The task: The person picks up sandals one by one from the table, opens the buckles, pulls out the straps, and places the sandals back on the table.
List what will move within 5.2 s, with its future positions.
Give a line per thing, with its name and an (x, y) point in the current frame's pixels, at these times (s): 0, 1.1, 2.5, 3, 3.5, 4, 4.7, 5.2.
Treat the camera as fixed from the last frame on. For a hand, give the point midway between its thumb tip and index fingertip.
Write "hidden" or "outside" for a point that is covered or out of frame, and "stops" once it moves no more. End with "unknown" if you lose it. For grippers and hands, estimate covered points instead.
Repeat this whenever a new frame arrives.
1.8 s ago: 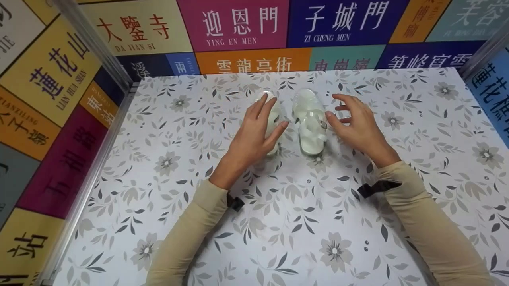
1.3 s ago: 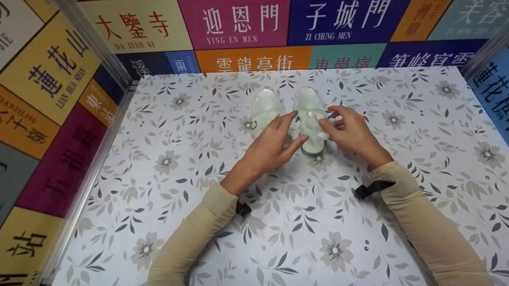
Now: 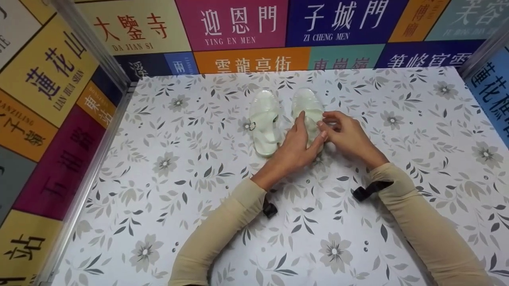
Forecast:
pale green jelly sandal with buckle: (309, 122) (309, 120) (298, 146) stops
left hand: (317, 118) (322, 118) (310, 147) (309, 148) (312, 145) (317, 152) (318, 152) (322, 151)
right hand: (324, 115) (324, 117) (316, 147) (318, 145) (321, 153) stops

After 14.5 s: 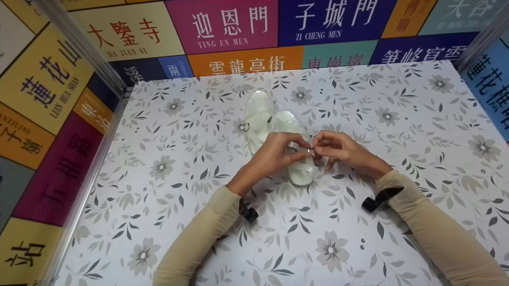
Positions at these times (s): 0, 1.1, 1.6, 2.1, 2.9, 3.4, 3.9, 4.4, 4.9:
pale green jelly sandal with buckle: (293, 148) (294, 148) (294, 148) (295, 147) (297, 143) (300, 124) stops
left hand: (315, 148) (312, 143) (307, 132) (297, 148) (301, 140) (309, 129) (309, 125) (319, 128) (302, 110)
right hand: (319, 147) (318, 151) (317, 148) (316, 143) (317, 137) (320, 126) (317, 128) (322, 122) (318, 109)

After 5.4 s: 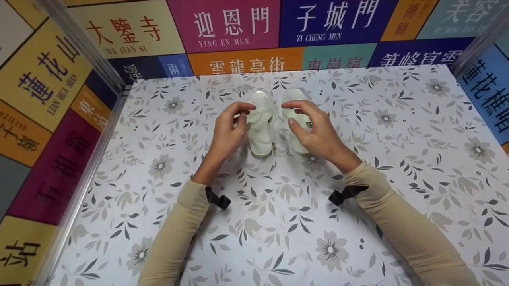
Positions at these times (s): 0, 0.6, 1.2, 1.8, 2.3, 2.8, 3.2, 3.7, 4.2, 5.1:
left hand: (255, 108) (249, 124) (250, 128) (254, 127) stops
right hand: (290, 109) (259, 121) (255, 125) (256, 125) (256, 124) (258, 125) (257, 125) (259, 125) (260, 128) (263, 128)

